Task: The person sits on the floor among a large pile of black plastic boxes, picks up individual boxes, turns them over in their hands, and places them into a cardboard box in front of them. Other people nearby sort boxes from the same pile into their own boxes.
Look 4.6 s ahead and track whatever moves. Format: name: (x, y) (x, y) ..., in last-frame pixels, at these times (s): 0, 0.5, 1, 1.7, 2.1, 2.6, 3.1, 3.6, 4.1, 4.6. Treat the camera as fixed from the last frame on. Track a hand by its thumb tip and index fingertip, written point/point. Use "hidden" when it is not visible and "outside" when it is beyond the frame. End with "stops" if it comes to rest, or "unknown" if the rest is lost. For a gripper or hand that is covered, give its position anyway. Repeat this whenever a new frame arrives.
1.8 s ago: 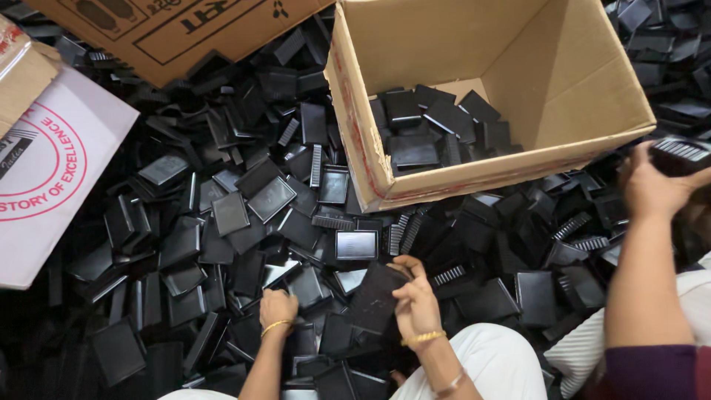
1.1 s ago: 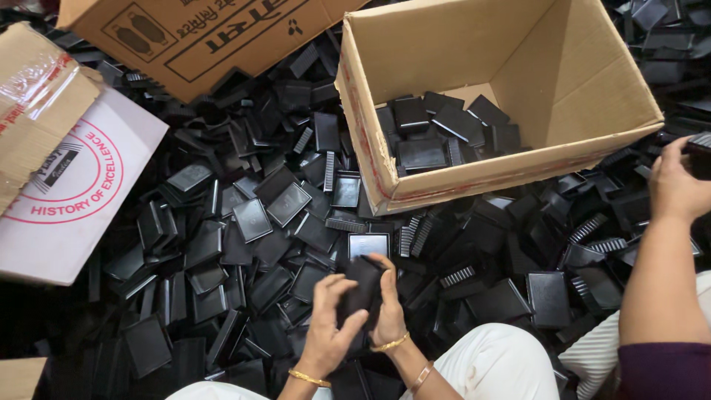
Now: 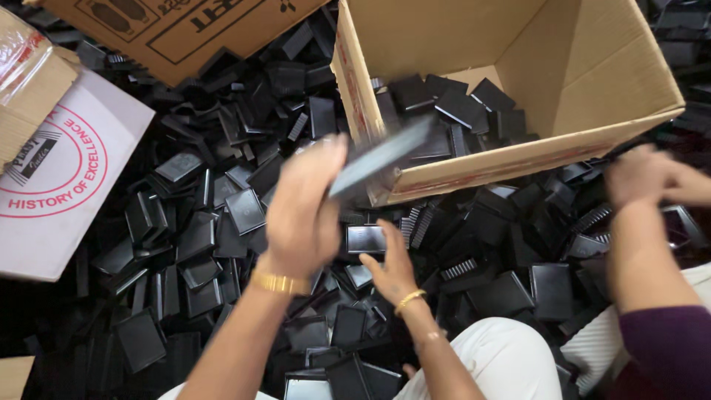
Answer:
black plastic box half: (366, 239) (366, 239) (347, 250) (345, 291) (346, 296) (391, 130) (445, 77) hidden hidden hidden
black plastic box half: hidden (307, 275) (293, 240) (335, 295) (342, 294) (388, 130) (445, 77) hidden hidden hidden
black plastic box half: hidden hidden hidden hidden hidden hidden (266, 286) (282, 273) (328, 293) (328, 290)
black plastic box half: hidden hidden hidden hidden hidden hidden hidden (370, 253) (354, 287) (346, 279)
left hand: (333, 185)/(338, 152) (314, 277)/(293, 244) (281, 254)/(277, 230) (335, 331)/(331, 299) (335, 327)/(323, 290) (338, 178)/(331, 145) (311, 309)/(308, 290) (270, 282)/(268, 254) (317, 292)/(322, 274) (333, 321)/(314, 284)
right hand: (362, 258)/(377, 224) (367, 260)/(370, 231) (352, 268)/(354, 253) (348, 328)/(348, 260) (353, 310)/(353, 252) (352, 281)/(362, 243) (365, 292)/(360, 257) (355, 276)/(359, 260) (340, 324)/(347, 275) (344, 314)/(349, 257)

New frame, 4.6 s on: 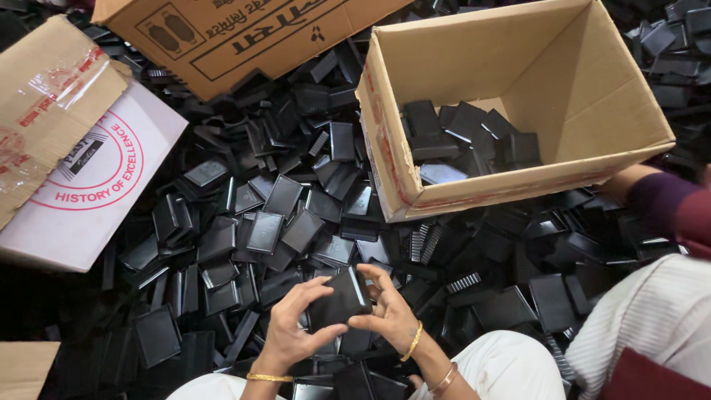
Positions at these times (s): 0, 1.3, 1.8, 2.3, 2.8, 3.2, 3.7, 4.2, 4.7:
black plastic box half: (337, 300) (336, 299) (462, 85) (498, 127) hidden hidden hidden hidden hidden
black plastic box half: (351, 293) (338, 299) (462, 85) (498, 127) hidden hidden hidden hidden hidden
black plastic box half: hidden (326, 281) (326, 281) (323, 283) (302, 242) (304, 290) (329, 303) (331, 298) (330, 295)
black plastic box half: hidden hidden hidden hidden hidden (339, 317) (346, 296) (339, 297) (331, 295)
left hand: (343, 328)/(327, 290) (327, 314)/(320, 289) (385, 160)/(374, 113) (342, 295)/(325, 272) (311, 281)/(293, 258) (309, 317)/(300, 284) (335, 333)/(326, 292) (338, 328)/(324, 287) (311, 312)/(304, 292)
right hand: (353, 323)/(359, 268) (359, 297)/(360, 274) (533, 233)/(544, 200) (617, 174)/(645, 134) outside/(342, 359) (348, 349)/(335, 295) (344, 330)/(345, 271) (330, 332)/(339, 270) (346, 299)/(346, 274)

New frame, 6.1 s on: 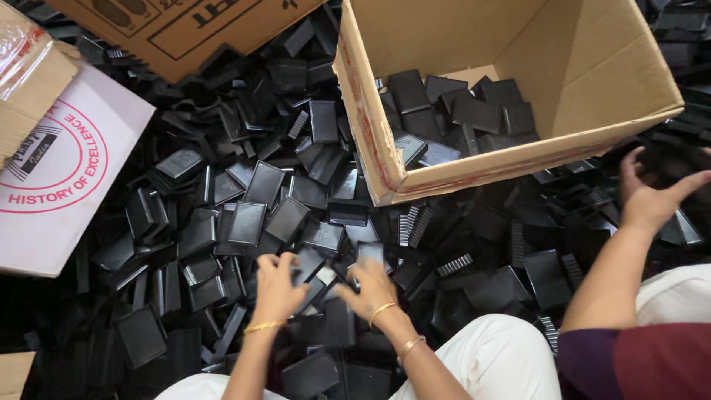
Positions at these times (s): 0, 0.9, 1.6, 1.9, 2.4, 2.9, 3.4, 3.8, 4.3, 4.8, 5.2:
black plastic box half: (307, 267) (318, 298) (319, 292) (323, 304) (327, 282) (494, 105) hidden hidden hidden hidden hidden
black plastic box half: hidden (349, 287) (334, 294) (329, 301) (329, 282) (494, 105) hidden hidden hidden hidden hidden
black plastic box: hidden hidden hidden hidden hidden hidden (343, 272) (329, 264) (339, 269) (339, 225) (466, 143)
left hand: (308, 288)/(296, 260) (340, 333)/(312, 263) (334, 320)/(294, 263) (341, 317)/(309, 265) (312, 303)/(305, 279) (339, 167)/(334, 138) (325, 305)/(333, 258) (323, 273)/(308, 255) (333, 309)/(320, 265) (318, 246)/(312, 220) (335, 187)/(333, 173)
right hand: (340, 276)/(354, 263) (361, 277)/(352, 257) (342, 333)/(331, 276) (330, 332)/(326, 274) (355, 284)/(355, 260) (343, 356)/(307, 325) (336, 283)/(346, 257) (337, 274)/(342, 240) (357, 263)/(351, 235) (364, 244)/(366, 222) (387, 237)/(396, 229)

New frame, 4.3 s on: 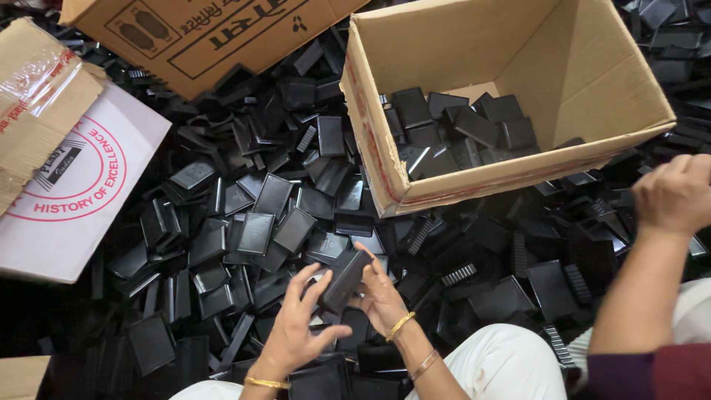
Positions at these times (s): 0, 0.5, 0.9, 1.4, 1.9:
black plastic box: (344, 279) (345, 236) (467, 157) stops
left hand: (338, 319)/(326, 275) (325, 255)/(319, 230) (341, 199)/(340, 185) (320, 301)/(331, 281) (323, 313)/(329, 264)
right hand: (362, 274)/(357, 246) (369, 255)/(372, 234) (393, 249)/(401, 241) (399, 305)/(394, 280) (391, 314)/(385, 296)

